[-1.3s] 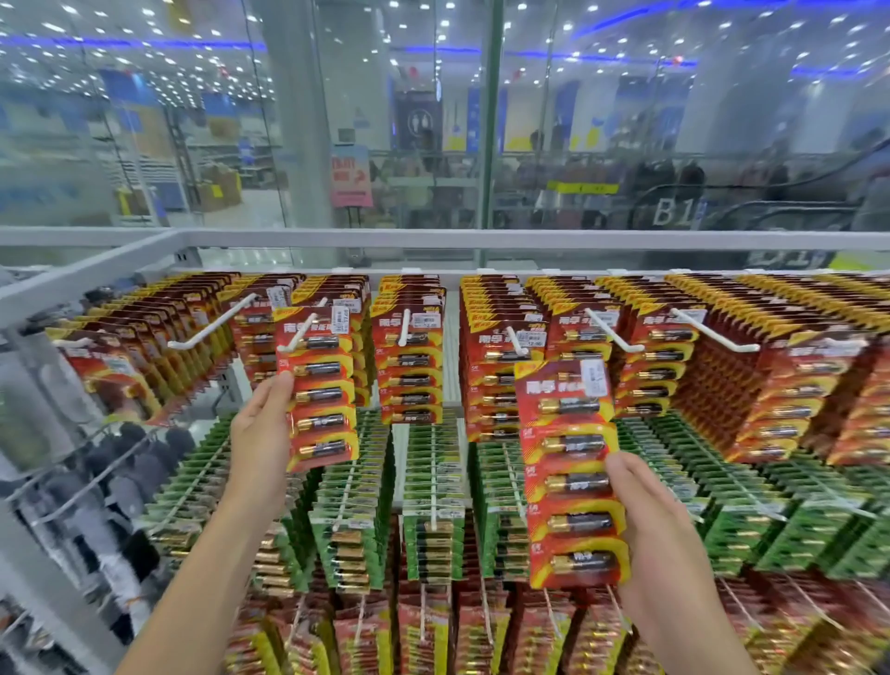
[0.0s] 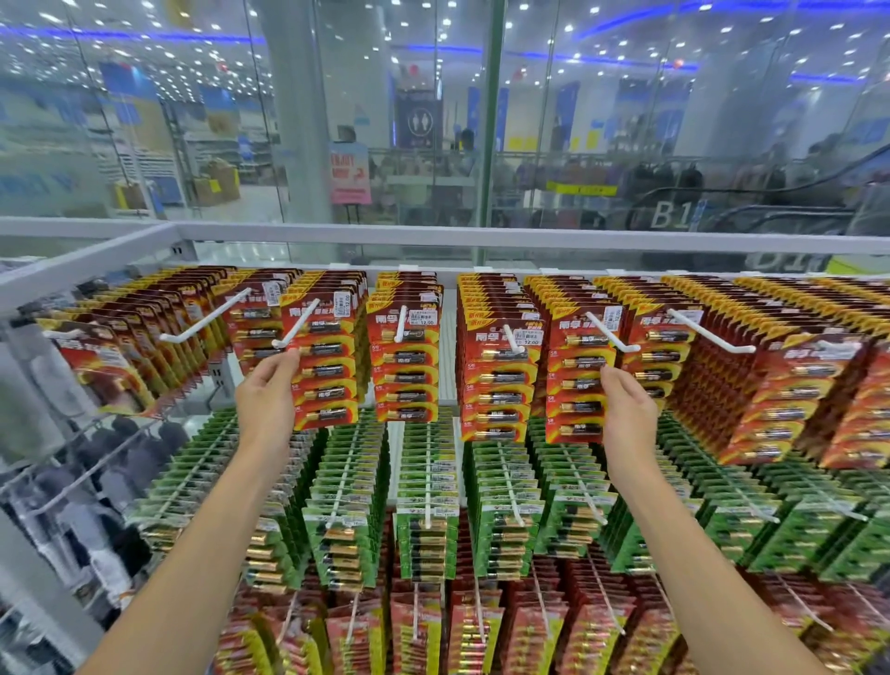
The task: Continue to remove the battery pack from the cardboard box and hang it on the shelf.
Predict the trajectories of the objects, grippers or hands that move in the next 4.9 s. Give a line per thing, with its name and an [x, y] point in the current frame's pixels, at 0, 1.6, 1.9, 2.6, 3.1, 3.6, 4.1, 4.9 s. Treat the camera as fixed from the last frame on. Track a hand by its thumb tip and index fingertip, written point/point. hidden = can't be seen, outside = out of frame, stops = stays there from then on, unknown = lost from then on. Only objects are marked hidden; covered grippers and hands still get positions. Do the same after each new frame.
left hand: [295, 351]/[307, 353] outside outside outside outside outside outside outside
right hand: [605, 366]/[591, 366] outside outside outside outside outside outside outside

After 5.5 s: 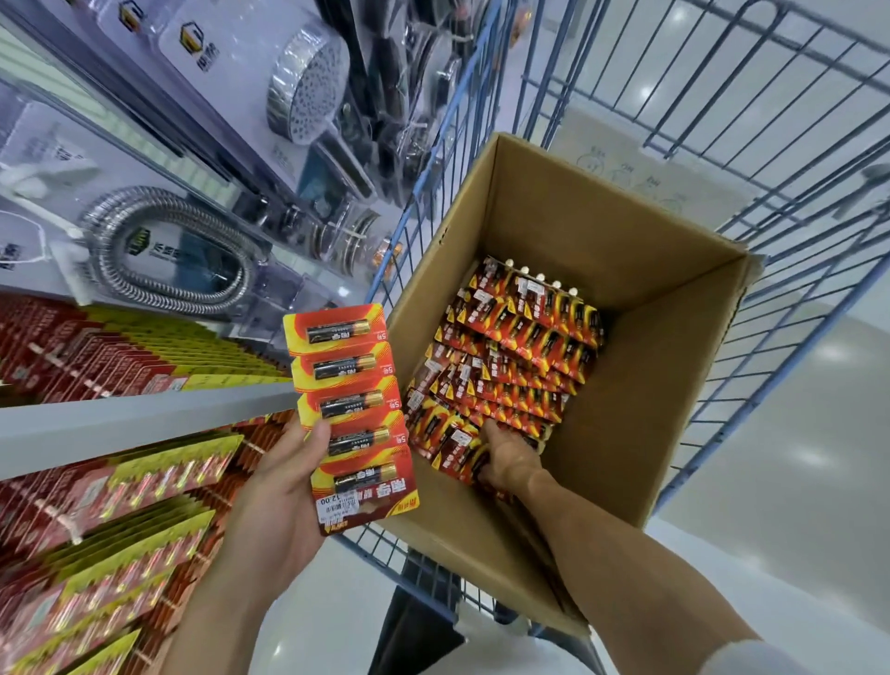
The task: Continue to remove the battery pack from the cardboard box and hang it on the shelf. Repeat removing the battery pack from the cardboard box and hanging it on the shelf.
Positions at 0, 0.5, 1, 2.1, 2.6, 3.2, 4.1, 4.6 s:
red and yellow battery pack: [352, 416] [341, 400] [311, 391] hidden hidden hidden hidden hidden
red and yellow battery pack: [453, 444] [474, 445] [560, 435] hidden hidden hidden hidden hidden
left hand: [330, 429]/[355, 396] [307, 400]/[340, 361] [229, 377]/[289, 346] unknown
right hand: [479, 471]/[483, 429] [479, 414]/[479, 409] [619, 376]/[586, 364] unknown

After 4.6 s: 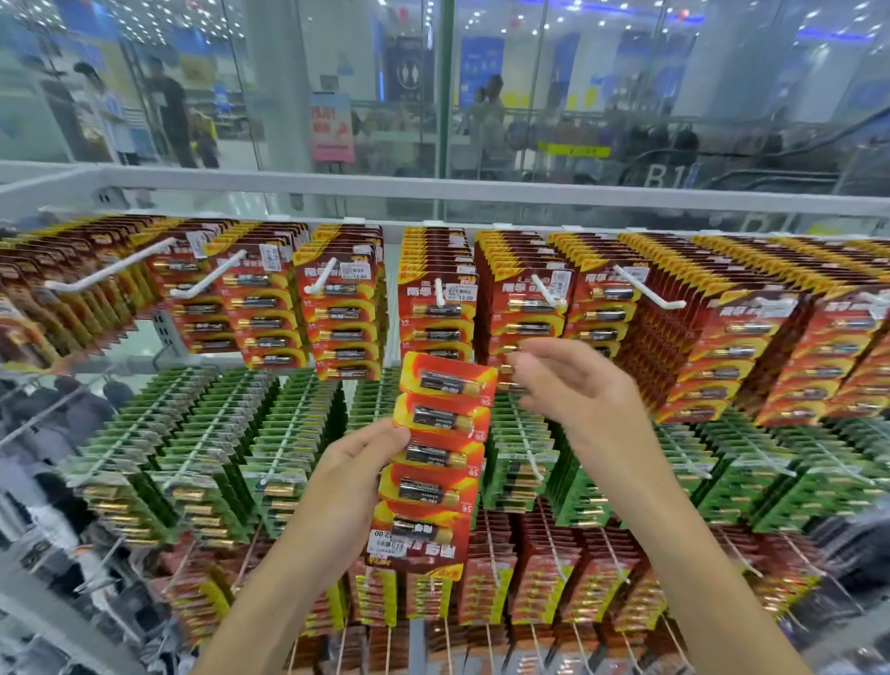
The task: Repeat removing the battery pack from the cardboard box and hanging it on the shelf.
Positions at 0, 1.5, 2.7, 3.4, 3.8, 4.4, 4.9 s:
red and yellow battery pack: [432, 466] [456, 483] [323, 378] [335, 329] hidden hidden hidden
left hand: [417, 421]/[430, 416] [424, 442]/[441, 432] [295, 334]/[312, 331] [307, 338]/[320, 345] unknown
right hand: [519, 359]/[515, 344] [464, 530]/[459, 508] [531, 506]/[518, 500] [566, 538]/[552, 535] outside outside outside

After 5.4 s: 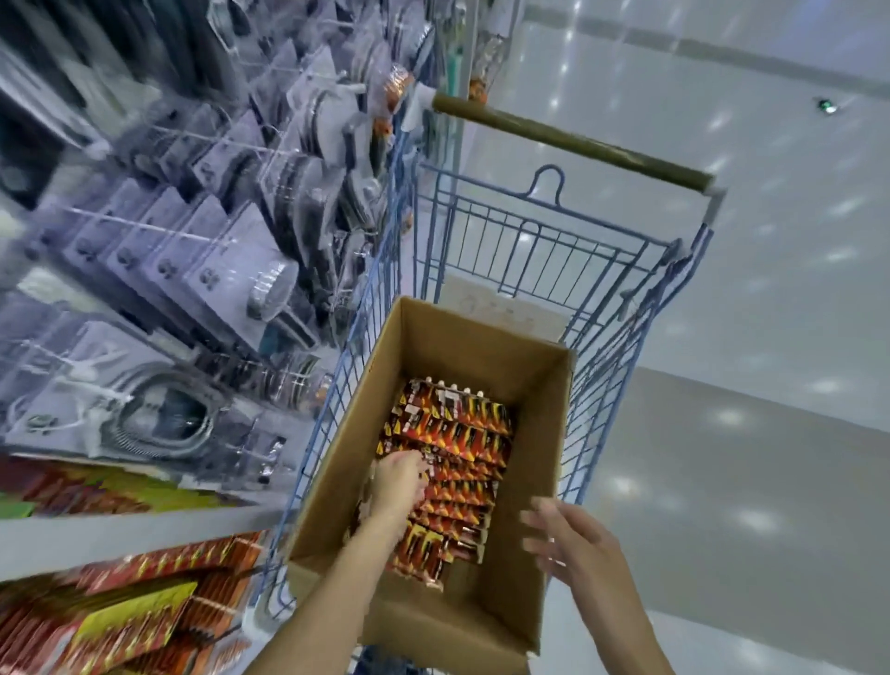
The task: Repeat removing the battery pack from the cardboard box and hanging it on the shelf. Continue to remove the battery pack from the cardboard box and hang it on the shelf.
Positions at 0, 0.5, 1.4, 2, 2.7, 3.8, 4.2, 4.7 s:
red and yellow battery pack: hidden hidden [395, 477] [397, 485] [377, 465] hidden hidden hidden
red and yellow battery pack: hidden hidden [460, 405] [463, 423] [465, 431] hidden hidden hidden
left hand: [418, 454]/[426, 455] [441, 425]/[433, 443] [399, 477]/[386, 476] [401, 481]/[388, 483] [367, 456]/[364, 440] unknown
right hand: [540, 494]/[527, 499] [498, 429]/[489, 437] [471, 405]/[486, 397] [461, 420]/[486, 411] [479, 408]/[470, 401] unknown

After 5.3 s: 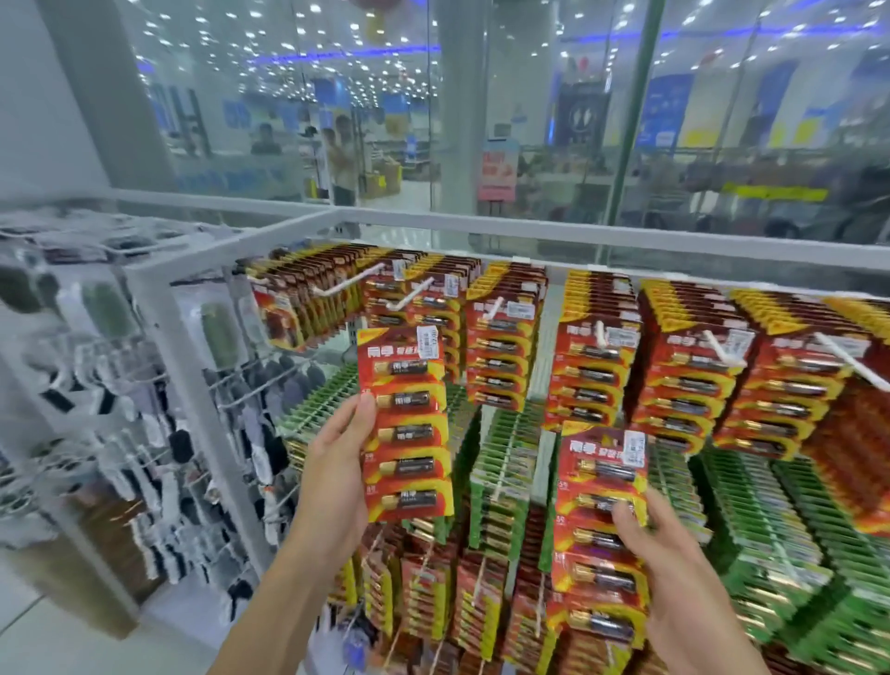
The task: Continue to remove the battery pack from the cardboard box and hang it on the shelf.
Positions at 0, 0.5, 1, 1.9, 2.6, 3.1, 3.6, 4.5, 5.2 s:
red and yellow battery pack: [405, 423] [385, 377] [400, 377] [427, 343] [431, 335] stops
red and yellow battery pack: [601, 533] [566, 504] [573, 508] [590, 433] [589, 388] [572, 375] stops
left hand: [369, 395]/[397, 391] [353, 345]/[379, 345] [372, 345]/[397, 348] [404, 317]/[416, 326] [391, 373]/[400, 362] [584, 581]/[605, 585] outside outside outside
right hand: [605, 488]/[615, 455] [571, 470]/[576, 443] [577, 467]/[589, 442] [599, 399]/[616, 388] [605, 425]/[601, 433] outside unknown

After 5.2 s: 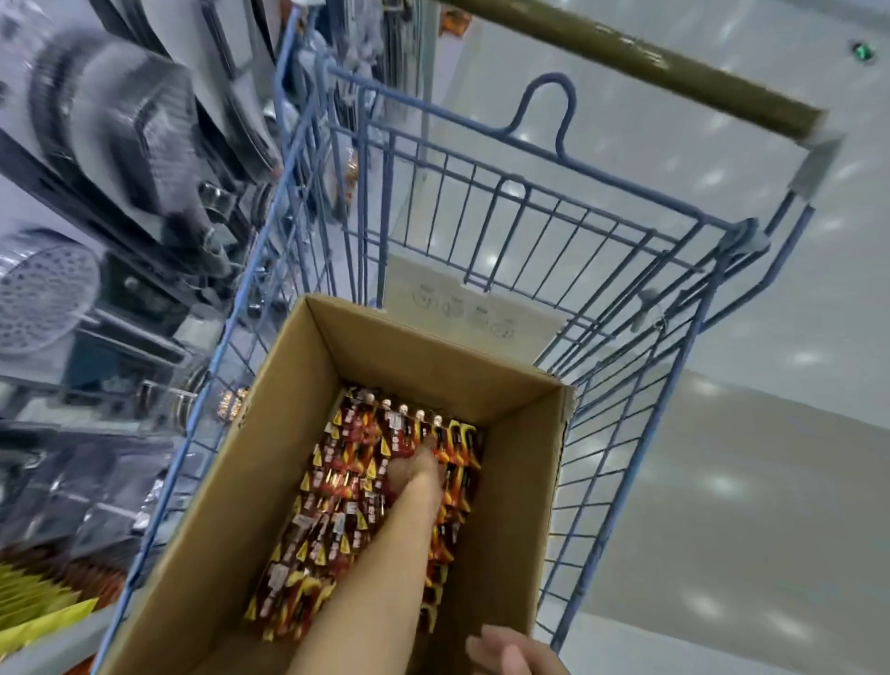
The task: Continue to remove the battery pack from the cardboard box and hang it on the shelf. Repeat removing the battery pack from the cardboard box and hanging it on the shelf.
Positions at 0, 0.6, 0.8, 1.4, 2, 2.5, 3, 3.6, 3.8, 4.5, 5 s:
red and yellow battery pack: [431, 445] [314, 543] [283, 605] [273, 615] [276, 626] outside hidden hidden hidden hidden hidden
red and yellow battery pack: hidden hidden hidden [399, 411] [382, 477] [358, 666] hidden hidden hidden hidden hidden
left hand: [438, 441]/[432, 452] [321, 546]/[306, 528] [293, 597]/[276, 574] [282, 624]/[275, 592] [274, 617]/[266, 582] outside unknown
right hand: [481, 604]/[457, 641] [437, 460]/[430, 466] [420, 443]/[420, 458] [427, 406]/[426, 414] [376, 499]/[394, 497] outside/[373, 606] unknown

